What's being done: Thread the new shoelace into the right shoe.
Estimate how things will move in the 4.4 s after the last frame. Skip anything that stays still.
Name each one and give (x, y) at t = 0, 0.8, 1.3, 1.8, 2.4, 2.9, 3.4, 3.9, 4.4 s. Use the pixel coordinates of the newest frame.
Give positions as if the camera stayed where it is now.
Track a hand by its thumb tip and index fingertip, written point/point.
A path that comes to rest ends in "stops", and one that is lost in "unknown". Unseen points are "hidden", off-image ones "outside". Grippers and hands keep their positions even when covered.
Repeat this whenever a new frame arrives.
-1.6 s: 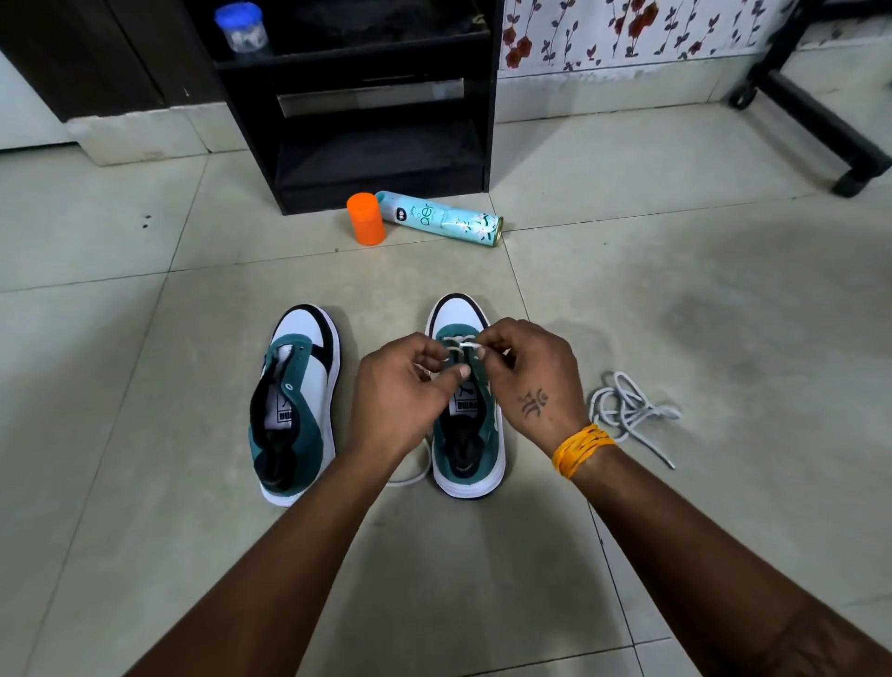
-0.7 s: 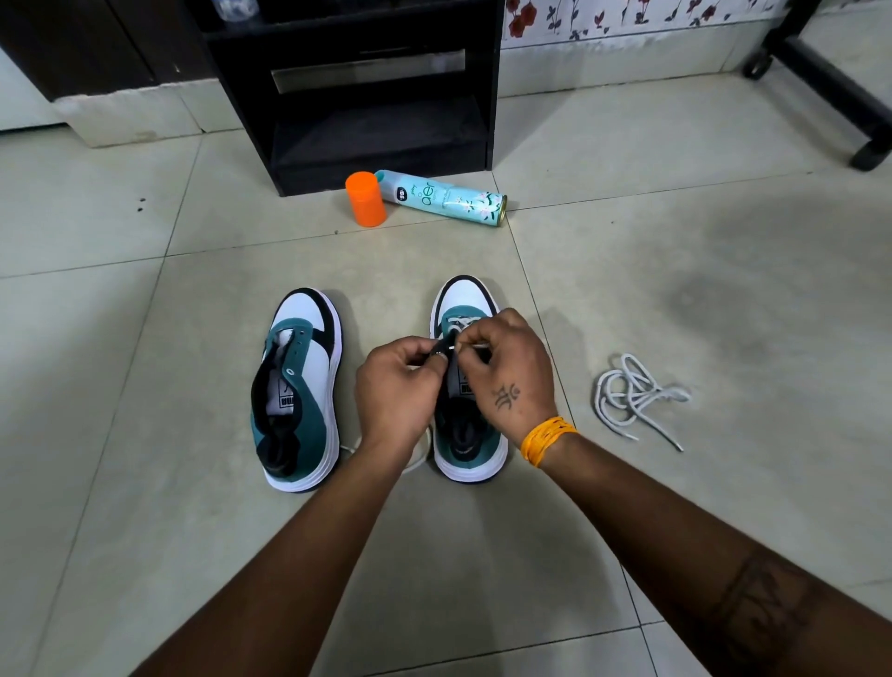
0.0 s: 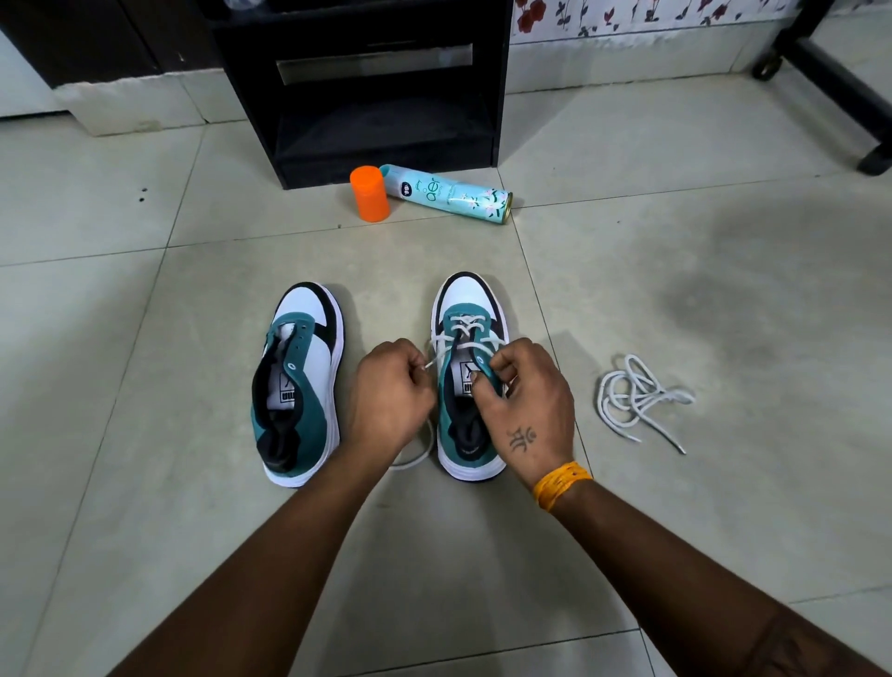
white shoelace: (457, 343) (463, 338) (454, 337) (445, 347) (432, 350) (445, 341) (434, 316) (425, 292) (431, 294)
left hand: (417, 368)/(422, 374) (430, 370)/(425, 370) (427, 372)/(421, 371) (441, 365)/(435, 373) (416, 347)/(435, 361) (423, 337)/(428, 347) (406, 289)/(406, 308) (391, 268)/(391, 292) (393, 281)/(393, 301)
right hand: (480, 377)/(496, 370) (493, 375)/(506, 371) (495, 373)/(507, 370) (498, 370)/(511, 369) (503, 366)/(514, 366) (508, 365)/(517, 363) (477, 339)/(493, 340) (441, 304)/(441, 298) (457, 305)/(456, 304)

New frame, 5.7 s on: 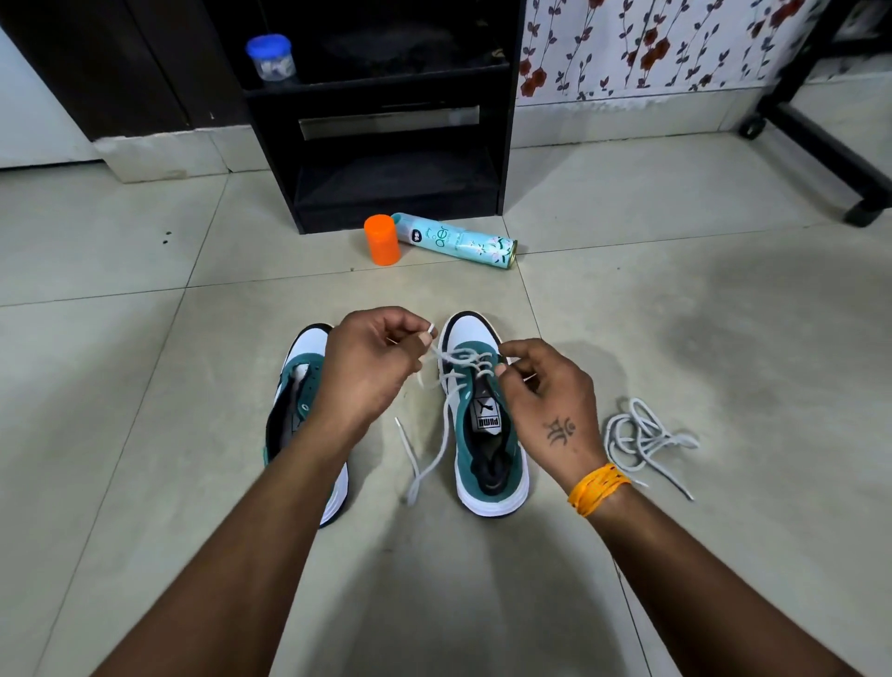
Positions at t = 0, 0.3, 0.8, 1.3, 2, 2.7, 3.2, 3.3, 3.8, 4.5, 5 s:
white shoelace: (450, 363) (463, 371) (484, 362) (485, 363) (482, 366) (488, 383) (485, 384) (487, 383) (486, 380) stops
left hand: (422, 335)/(430, 334) (447, 337)/(454, 338) (480, 388)/(473, 390) (478, 391)/(471, 397) (478, 384)/(486, 380) (467, 417)/(455, 431) (469, 415)/(454, 432) (466, 413)/(454, 431) (464, 412)/(453, 431) (464, 411)/(455, 431) (471, 401)/(456, 421)
right hand: (505, 368)/(501, 354) (495, 402)/(503, 386) (501, 399)/(500, 389) (504, 395)/(501, 389) (515, 389)/(499, 375) (552, 397)/(555, 395) (544, 399)/(543, 392) (523, 393)/(518, 374) (527, 396)/(522, 378) (520, 383)/(520, 383) (527, 388)/(521, 385)

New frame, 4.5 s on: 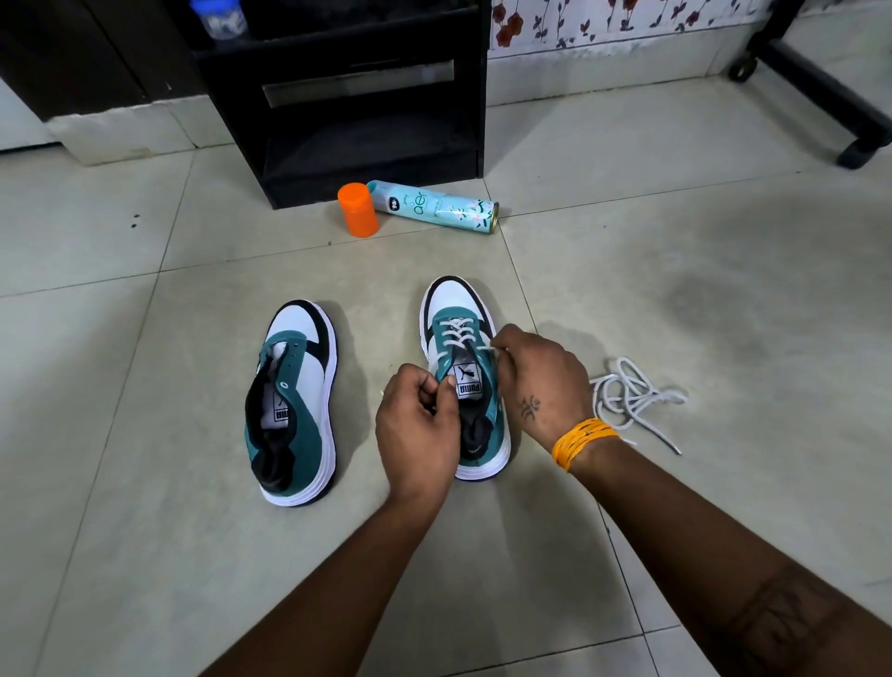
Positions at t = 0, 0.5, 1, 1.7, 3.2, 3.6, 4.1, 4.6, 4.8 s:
white shoelace: (466, 343) (470, 343) (482, 327) (464, 330) (459, 337) (450, 348) (446, 338) (444, 353) (448, 351)
left hand: (445, 379)/(436, 400) (451, 369)/(437, 389) (480, 333)/(490, 335) (447, 322)/(453, 325) (450, 351)/(448, 339) (437, 358)/(437, 357) (426, 362)/(437, 358) (395, 427)/(391, 427) (424, 380)/(428, 378)
right hand: (501, 348)/(502, 348) (508, 352)/(502, 349) (499, 314)/(489, 311) (492, 340)/(486, 327) (477, 339)/(475, 340) (466, 353)/(460, 349) (455, 357)/(452, 356) (476, 381)/(503, 389) (473, 379)/(497, 382)

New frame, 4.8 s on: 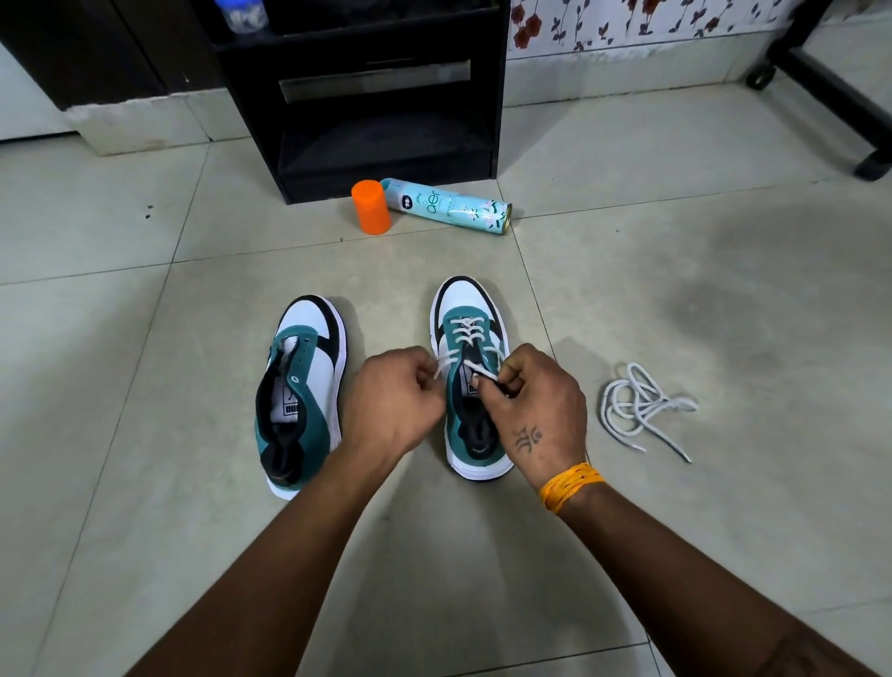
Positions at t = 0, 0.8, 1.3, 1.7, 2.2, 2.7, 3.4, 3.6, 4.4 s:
teal and white sneaker: (471, 378) (471, 381) (471, 381) (472, 381) (468, 384) (466, 383) (442, 397) stops
white shoelace: (460, 350) (451, 354) (463, 346) (462, 348) (453, 353) (447, 356) (429, 325) (416, 310) (428, 316)
left hand: (436, 378)/(439, 377) (421, 380)/(413, 389) (442, 365)/(440, 377) (436, 370)/(440, 378) (437, 359)/(445, 343) (416, 349)/(423, 365) (407, 306)/(410, 321) (403, 310)/(405, 324) (401, 312)/(404, 327)
right hand: (484, 380)/(508, 383) (486, 383)/(506, 379) (486, 382)/(504, 378) (493, 380)/(507, 375) (492, 380)/(506, 374) (493, 377)/(505, 369) (456, 329)/(454, 325) (430, 329)/(417, 293) (459, 312)/(453, 303)

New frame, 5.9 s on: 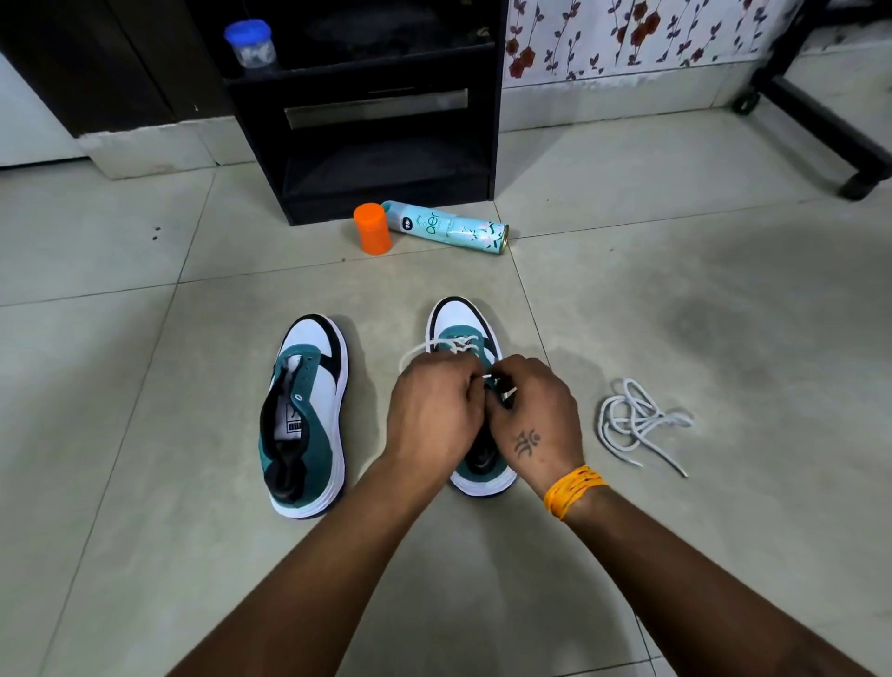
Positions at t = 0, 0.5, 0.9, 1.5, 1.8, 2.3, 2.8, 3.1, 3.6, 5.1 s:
white shoelace: (450, 345) (464, 351) (465, 351) (468, 356) (475, 367) (472, 365) (472, 366) (474, 365) (472, 364) (464, 351)
left hand: (470, 381)/(469, 391) (464, 382)/(457, 391) (468, 381)/(471, 381) (465, 386)/(466, 377) (456, 405)/(455, 403) (452, 410)/(456, 410) (454, 407)/(452, 408) (454, 407)/(453, 408) (454, 404)/(451, 407) (419, 329)/(436, 313)
right hand: (485, 387)/(490, 379) (488, 388)/(487, 380) (490, 388)/(484, 384) (495, 371)/(494, 371) (526, 373)/(526, 371) (523, 377)/(524, 370) (528, 378)/(528, 366) (521, 373)/(528, 379) (505, 371)/(504, 370) (502, 324)/(482, 310)

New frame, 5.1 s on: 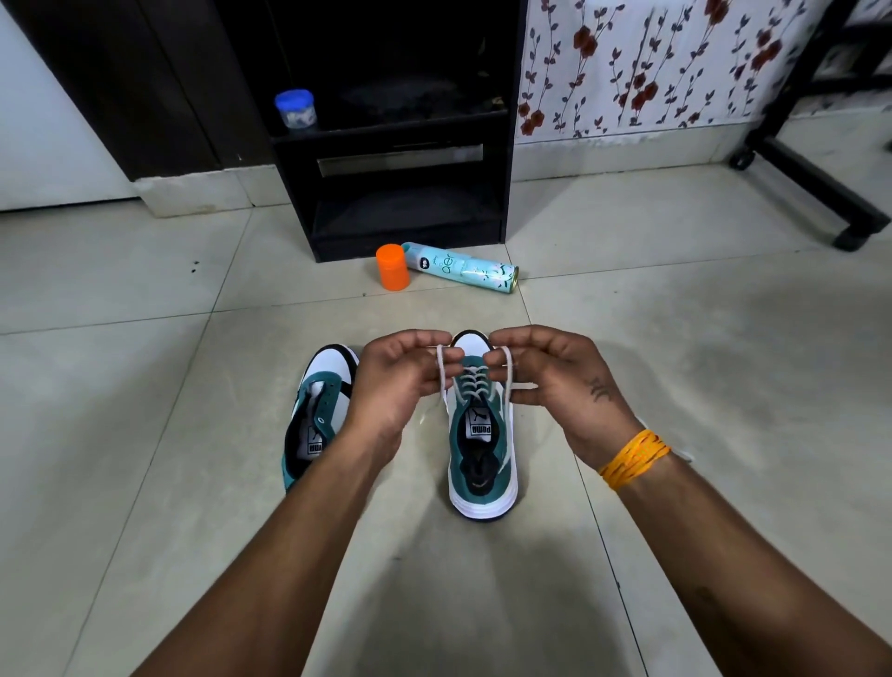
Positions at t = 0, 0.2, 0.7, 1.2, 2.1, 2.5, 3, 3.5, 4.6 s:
white shoelace: (475, 380) (475, 375) (471, 368) (467, 354) (467, 357) (468, 371) (474, 369) (477, 393) (476, 398)
left hand: (435, 358)/(450, 344) (442, 346)/(447, 351) (438, 339)/(445, 338) (462, 336)/(464, 329) (462, 353)/(464, 347) (455, 344)/(455, 364) (432, 347)/(435, 356) (436, 401)/(449, 384) (438, 400)/(444, 402)
right hand: (511, 356)/(493, 343) (500, 351)/(499, 352) (498, 328)/(496, 319) (465, 340)/(463, 348) (478, 356)/(468, 353) (476, 357)/(482, 356) (513, 344)/(501, 362) (506, 395)/(500, 391) (509, 407)/(508, 410)

